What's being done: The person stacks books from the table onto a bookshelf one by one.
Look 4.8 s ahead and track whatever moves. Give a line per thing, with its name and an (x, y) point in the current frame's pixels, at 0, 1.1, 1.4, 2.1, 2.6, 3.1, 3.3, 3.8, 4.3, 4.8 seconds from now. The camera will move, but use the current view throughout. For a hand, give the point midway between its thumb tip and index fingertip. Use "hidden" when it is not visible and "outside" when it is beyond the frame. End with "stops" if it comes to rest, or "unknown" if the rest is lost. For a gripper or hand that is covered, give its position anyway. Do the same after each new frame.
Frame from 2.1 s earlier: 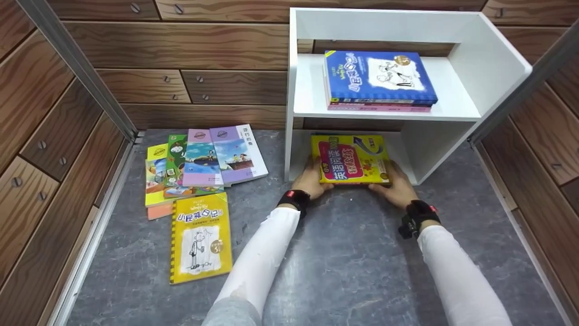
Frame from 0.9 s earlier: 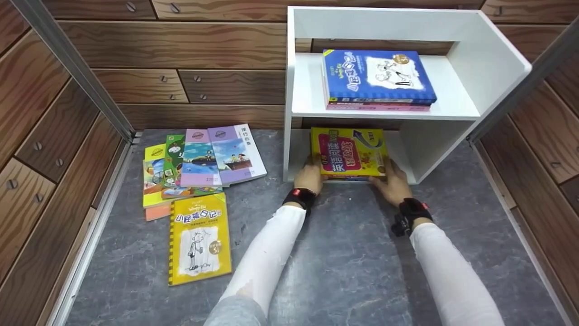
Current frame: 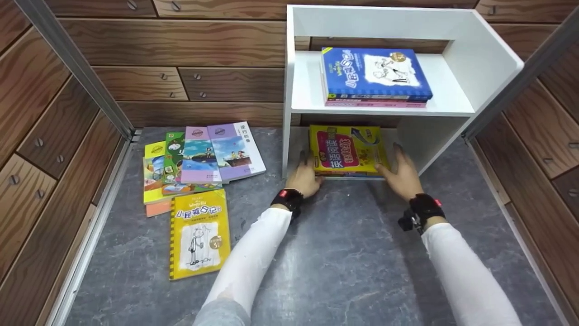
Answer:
purple and white book with children on a boat: (236, 152) (236, 152) (236, 152) (237, 150) (236, 151) (235, 151) (239, 152) (239, 164) (262, 201) (305, 213)
left hand: (325, 168) (241, 168) (238, 167) (241, 167) (241, 172) (245, 174) (240, 171) (249, 187) (269, 225) (306, 239)
right hand: (391, 160) (377, 206) (372, 220) (371, 228) (371, 229) (372, 230) (371, 229) (366, 229) (359, 231) (348, 231)

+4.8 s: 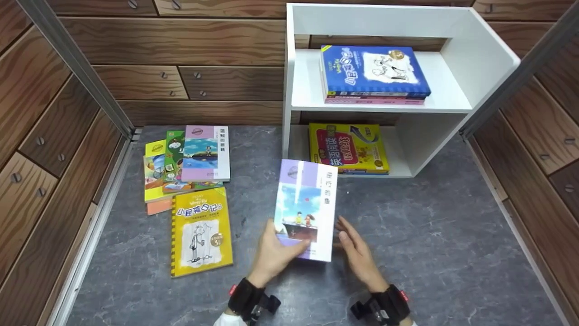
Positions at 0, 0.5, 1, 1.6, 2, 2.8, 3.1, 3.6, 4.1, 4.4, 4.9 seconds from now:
purple and white book with children on a boat: (306, 209) (325, 206) (330, 202) (337, 214) (337, 222) (330, 202) (332, 196) (339, 189) (351, 169) (352, 161) (348, 162)
left hand: (306, 235) (329, 234) (334, 234) (300, 194) (309, 196) (298, 192) (300, 191) (312, 191) (332, 180) (334, 171) (331, 173)
right hand: (348, 227) (361, 217) (369, 207) (371, 198) (360, 200) (387, 191) (379, 202) (374, 201) (384, 181) (383, 173) (380, 175)

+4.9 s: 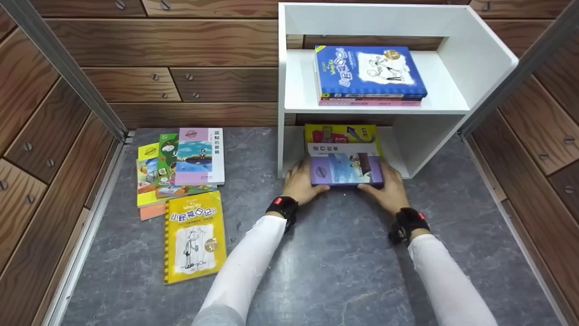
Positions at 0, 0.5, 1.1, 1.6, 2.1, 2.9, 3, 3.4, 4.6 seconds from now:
purple and white book with children on a boat: (345, 164) (343, 158) (344, 152) stops
left hand: (327, 175) (329, 172) (324, 176) (318, 171) (319, 173) (324, 171) (315, 175) (272, 171) (205, 175)
right hand: (377, 176) (373, 172) (370, 168) (370, 164) (372, 165) (375, 168) (379, 168) (380, 181) (380, 214)

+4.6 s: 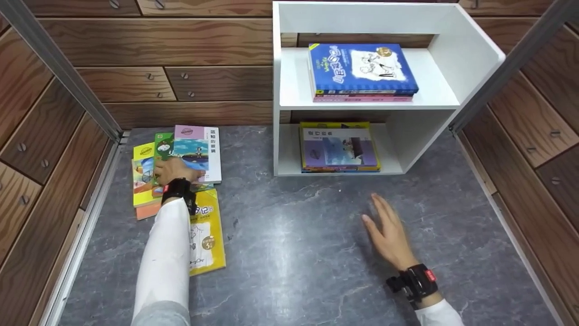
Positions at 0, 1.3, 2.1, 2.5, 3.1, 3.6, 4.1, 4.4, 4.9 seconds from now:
pink and white book with whale cover: (196, 154) (207, 149) (269, 202) (305, 205) (323, 200) (330, 202) (330, 221) (328, 222) (323, 208)
left hand: (201, 173) (211, 172) (267, 221) (299, 223) (323, 223) (315, 216) (302, 199) (301, 199) (290, 195)
right hand: (375, 208) (373, 211) (358, 216) (345, 219) (353, 213) (365, 204) (360, 204) (352, 201) (382, 183)

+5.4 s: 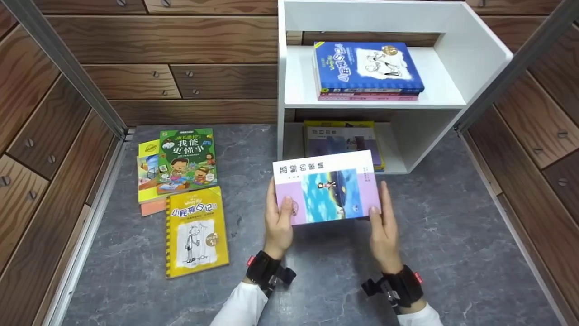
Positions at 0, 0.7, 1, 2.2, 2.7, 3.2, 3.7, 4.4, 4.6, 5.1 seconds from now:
pink and white book with whale cover: (327, 188) (345, 166) (359, 148) (375, 74) (371, 69) (369, 65) stops
left hand: (290, 190) (309, 173) (322, 158) (345, 86) (344, 81) (344, 77) (344, 77) (342, 77) (338, 77) (335, 87)
right hand: (384, 198) (392, 188) (409, 173) (417, 97) (411, 89) (409, 85) (409, 84) (408, 84) (409, 84) (419, 93)

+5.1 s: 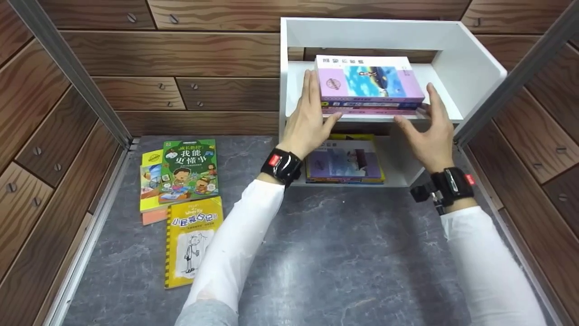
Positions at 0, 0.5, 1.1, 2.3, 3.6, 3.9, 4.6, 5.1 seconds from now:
green cartoon book: (189, 170) (189, 170) (189, 170) (191, 168) (196, 158) (208, 162) (261, 203) (312, 213)
left hand: (335, 100) (318, 121) (237, 148) (185, 185) (185, 173) (196, 179) (245, 210) (289, 220)
right hand: (417, 107) (413, 127) (372, 190) (354, 246) (355, 249) (354, 248) (347, 245) (340, 237)

